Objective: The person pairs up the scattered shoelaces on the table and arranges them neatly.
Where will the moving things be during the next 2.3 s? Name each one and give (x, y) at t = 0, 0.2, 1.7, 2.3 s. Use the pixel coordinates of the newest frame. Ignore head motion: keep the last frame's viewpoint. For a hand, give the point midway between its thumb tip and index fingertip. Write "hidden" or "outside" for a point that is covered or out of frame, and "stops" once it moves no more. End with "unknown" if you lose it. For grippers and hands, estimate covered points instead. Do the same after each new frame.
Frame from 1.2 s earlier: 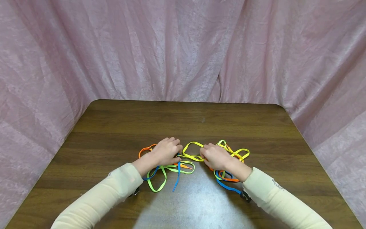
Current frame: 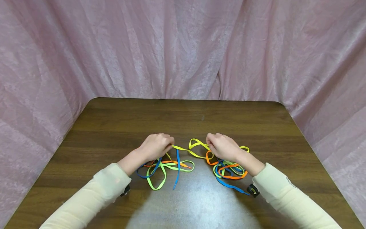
yellow shoelace: (195, 154) (198, 158) (192, 134) (192, 135)
left hand: (170, 146) (165, 145) (130, 134) (122, 135)
right hand: (208, 145) (211, 140) (251, 132) (257, 132)

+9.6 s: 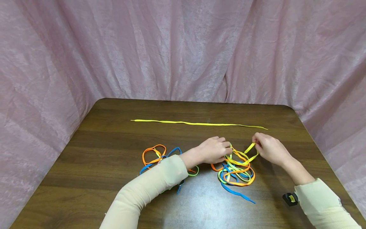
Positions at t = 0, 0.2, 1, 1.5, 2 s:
yellow shoelace: (240, 162) (241, 162) (243, 158) (235, 150) (217, 145)
left hand: (224, 155) (229, 157) (227, 155) (212, 150) (193, 144)

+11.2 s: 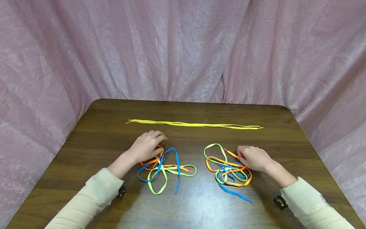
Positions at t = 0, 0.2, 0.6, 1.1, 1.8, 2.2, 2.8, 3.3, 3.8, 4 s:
orange shoelace: (233, 170) (233, 170) (231, 167) (231, 167) (231, 167) (232, 167) (235, 170) (233, 163) (214, 156) (208, 146)
left hand: (164, 144) (168, 145) (185, 148) (203, 151) (210, 159) (209, 158) (202, 153) (186, 145) (167, 139) (159, 137)
right hand: (238, 158) (238, 155) (242, 147) (242, 144) (239, 145) (240, 145) (248, 144) (256, 144) (261, 146) (262, 145)

